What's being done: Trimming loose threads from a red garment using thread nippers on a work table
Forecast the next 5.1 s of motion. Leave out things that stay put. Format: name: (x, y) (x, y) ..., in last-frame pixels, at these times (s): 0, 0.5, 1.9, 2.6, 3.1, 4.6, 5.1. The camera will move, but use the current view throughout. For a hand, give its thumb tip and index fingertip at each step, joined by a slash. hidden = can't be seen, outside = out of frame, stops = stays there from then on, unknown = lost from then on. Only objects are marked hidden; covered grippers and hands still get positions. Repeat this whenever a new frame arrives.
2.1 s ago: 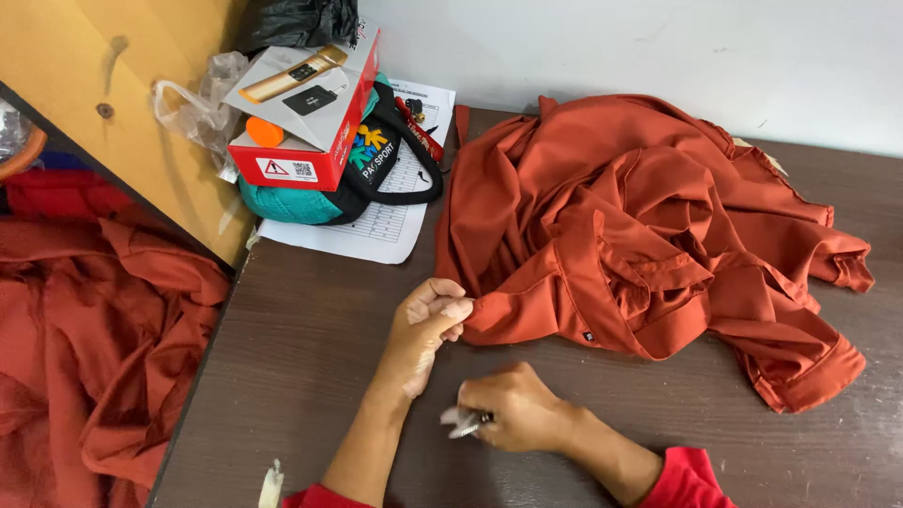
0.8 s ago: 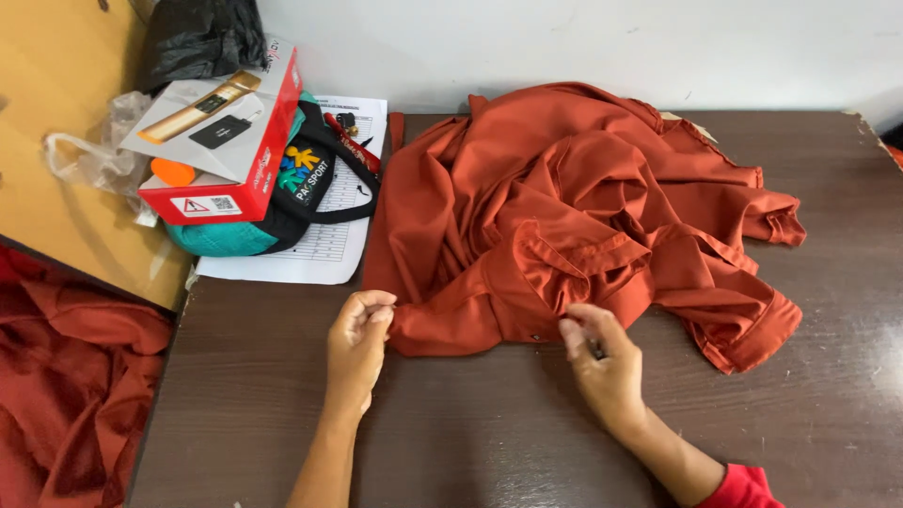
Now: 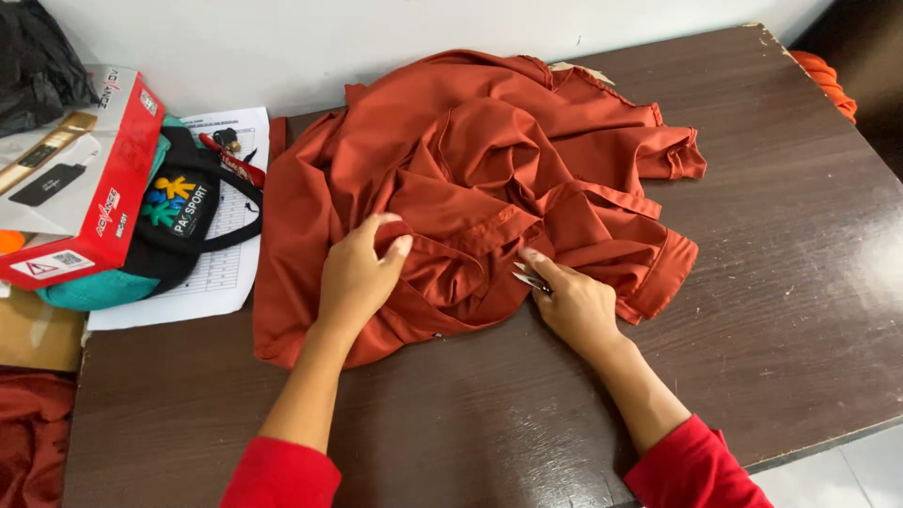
rust-red garment: (466, 205) (448, 213) (423, 212) (421, 213) (418, 216) (432, 218) (427, 216)
metal thread nippers: (533, 281) (467, 382) (427, 402) (514, 276) (527, 260) (483, 299) (460, 349)
left hand: (412, 241)/(398, 220) (196, 372)/(162, 385) (396, 348)/(388, 325) (370, 340)/(399, 365) (441, 395)/(432, 345) (429, 294)/(430, 271) (422, 290)/(423, 273)
right hand: (536, 292)/(529, 255) (482, 383)/(471, 367) (416, 420)/(386, 427) (492, 275)/(508, 290) (494, 274)/(511, 272) (450, 297)/(448, 278) (431, 351)/(423, 348)

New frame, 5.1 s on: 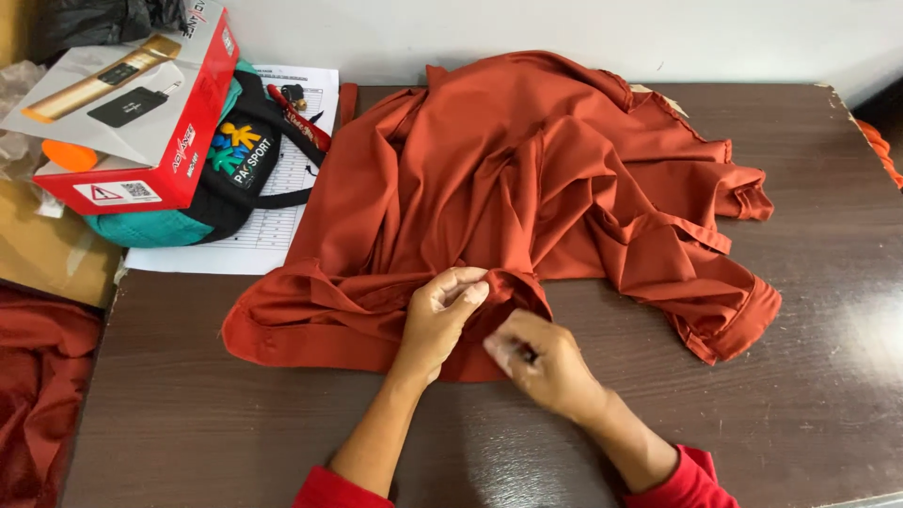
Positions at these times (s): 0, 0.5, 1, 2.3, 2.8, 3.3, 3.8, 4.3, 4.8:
metal thread nippers: (523, 351) (510, 350) (516, 307) (537, 307) (558, 315) (563, 325) (564, 308) (547, 352) (537, 311)
left hand: (489, 285)/(489, 268) (479, 285)/(479, 277) (484, 285)/(484, 272) (455, 281)/(470, 264) (523, 313)/(494, 351) (481, 307)/(488, 323) (483, 300)/(485, 291) (490, 302)/(484, 286) (501, 285)/(485, 273)
right hand: (491, 349)/(485, 344) (502, 358)/(489, 345) (504, 311)/(515, 300) (511, 315)/(525, 279) (528, 303)/(529, 287) (526, 309)/(522, 298) (531, 300)/(525, 305) (508, 348)/(508, 355) (531, 322)/(537, 301)

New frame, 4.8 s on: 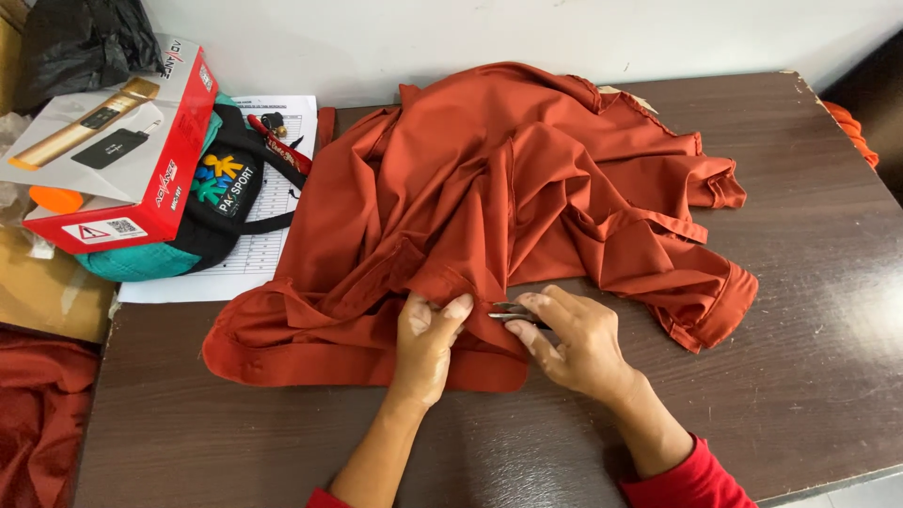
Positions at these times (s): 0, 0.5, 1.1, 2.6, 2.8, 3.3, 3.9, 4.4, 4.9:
metal thread nippers: (516, 313) (515, 313) (534, 354) (516, 339) (533, 340) (556, 339) (515, 340) (544, 319) (637, 212)
left hand: (479, 291)/(464, 280) (484, 303)/(468, 287) (479, 307)/(470, 295) (480, 305)/(472, 299) (474, 299)/(469, 305) (465, 299)/(466, 306) (492, 308)/(486, 331) (437, 299)/(436, 291) (410, 283)/(416, 271)
right hand: (511, 324)/(516, 304) (516, 319)/(517, 309) (503, 347)/(505, 358) (509, 343)/(507, 324) (508, 336)/(504, 330) (509, 335)/(510, 349) (502, 346)/(503, 295) (512, 319)/(510, 324) (609, 213)/(610, 207)

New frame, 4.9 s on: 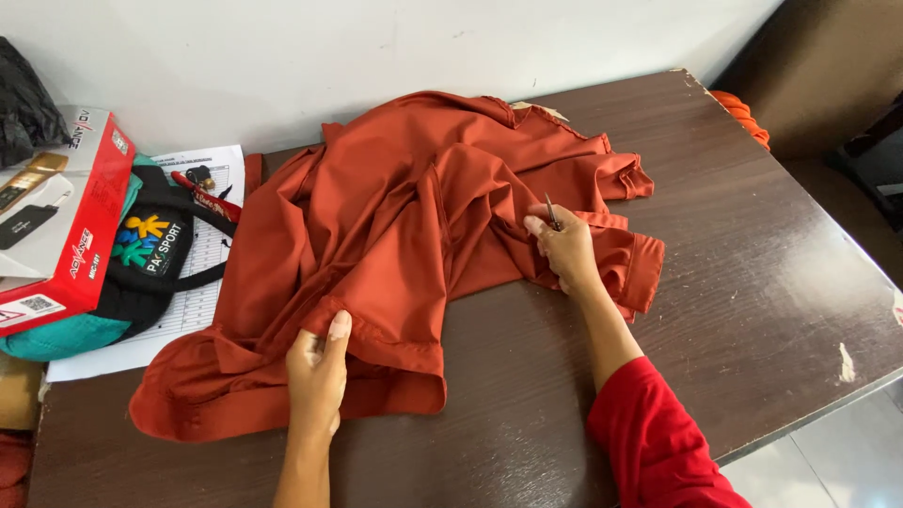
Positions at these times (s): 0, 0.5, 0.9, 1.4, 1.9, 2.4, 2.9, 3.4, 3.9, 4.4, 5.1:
rust-red garment: (412, 254) (411, 250) (401, 254) stops
metal thread nippers: (553, 214) (527, 224) (515, 259) (478, 321) (483, 327) (483, 331) (466, 412) (450, 340) (427, 466) (436, 408) (455, 337)
left hand: (342, 314)/(349, 301) (326, 311)/(332, 314) (407, 352)/(426, 347) (418, 337)/(424, 329) (407, 334)/(415, 328) (420, 342)/(424, 336) (406, 334)/(410, 328) (408, 338)/(412, 331) (417, 342)/(418, 333) (412, 348)/(412, 335) (385, 334)/(391, 325)
right hand: (529, 219)/(529, 213) (531, 232)/(529, 220) (476, 279)/(486, 284) (446, 336)/(447, 341) (448, 343)/(457, 347) (451, 342)/(451, 351) (461, 445)/(447, 441) (444, 357)/(451, 326) (438, 479)/(418, 433) (415, 402)/(423, 396) (441, 336)/(451, 295)

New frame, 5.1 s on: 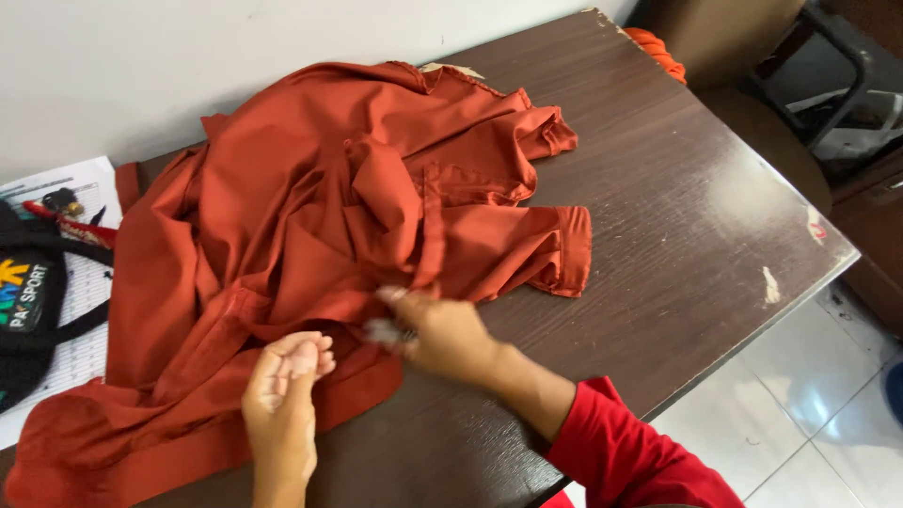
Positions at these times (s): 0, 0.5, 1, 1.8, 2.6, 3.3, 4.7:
rust-red garment: (310, 247) (322, 243) (273, 281) (247, 268) (263, 262) (273, 254) (277, 254)
metal thread nippers: (391, 334) (437, 297) (206, 429) (223, 394) outside (195, 411) (161, 434)
left hand: (308, 348)/(314, 337) (61, 442)/(44, 435) outside (80, 438)/(91, 406) (72, 440)/(95, 410) (104, 448)/(129, 456) (118, 452)/(114, 434)
right hand: (373, 337)/(381, 289) (414, 284)/(404, 277) (174, 438)/(162, 436) (192, 382)/(185, 372) outside (152, 419)/(149, 422) (142, 449)/(144, 417)

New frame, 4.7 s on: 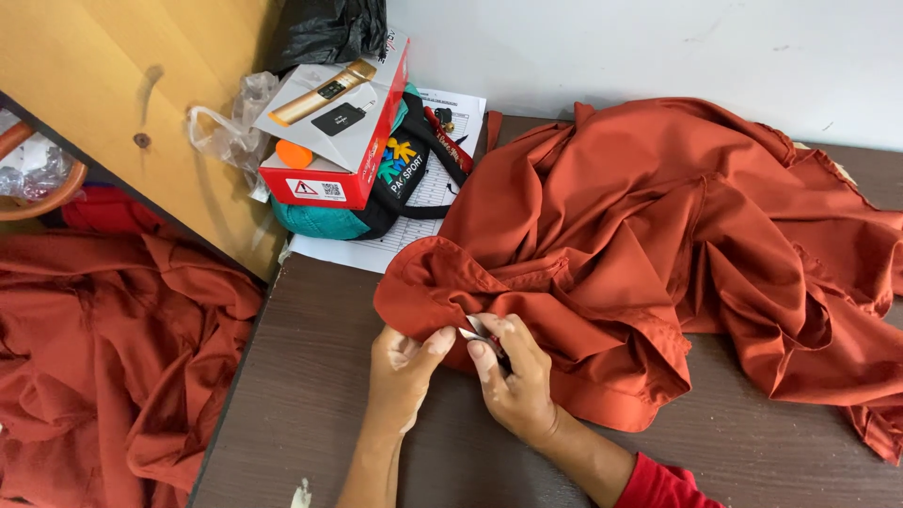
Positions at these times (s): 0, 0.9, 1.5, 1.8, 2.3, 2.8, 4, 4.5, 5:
rust-red garment: (642, 258) (642, 260) (652, 263) (656, 266) (657, 267) (657, 269) (659, 265) (655, 267) (651, 265)
metal thread nippers: (487, 340) (505, 320) (523, 291) (611, 261) (589, 278) (592, 269) (531, 297) (496, 326) (478, 333)
left hand: (449, 331)/(450, 317) (456, 337)/(456, 325) (454, 342)/(453, 339) (409, 323)/(414, 293) (422, 328)/(429, 316) (471, 344)/(476, 363) (468, 336)/(460, 334) (432, 323)/(433, 332) (437, 324)/(438, 337)
right hand: (476, 343)/(477, 319) (504, 325)/(500, 308) (492, 292)/(492, 295) (575, 252)/(580, 273) (555, 266)/(556, 263) (565, 263)/(551, 269) (498, 310)/(494, 321) (486, 341)/(485, 305) (475, 344)/(471, 310)

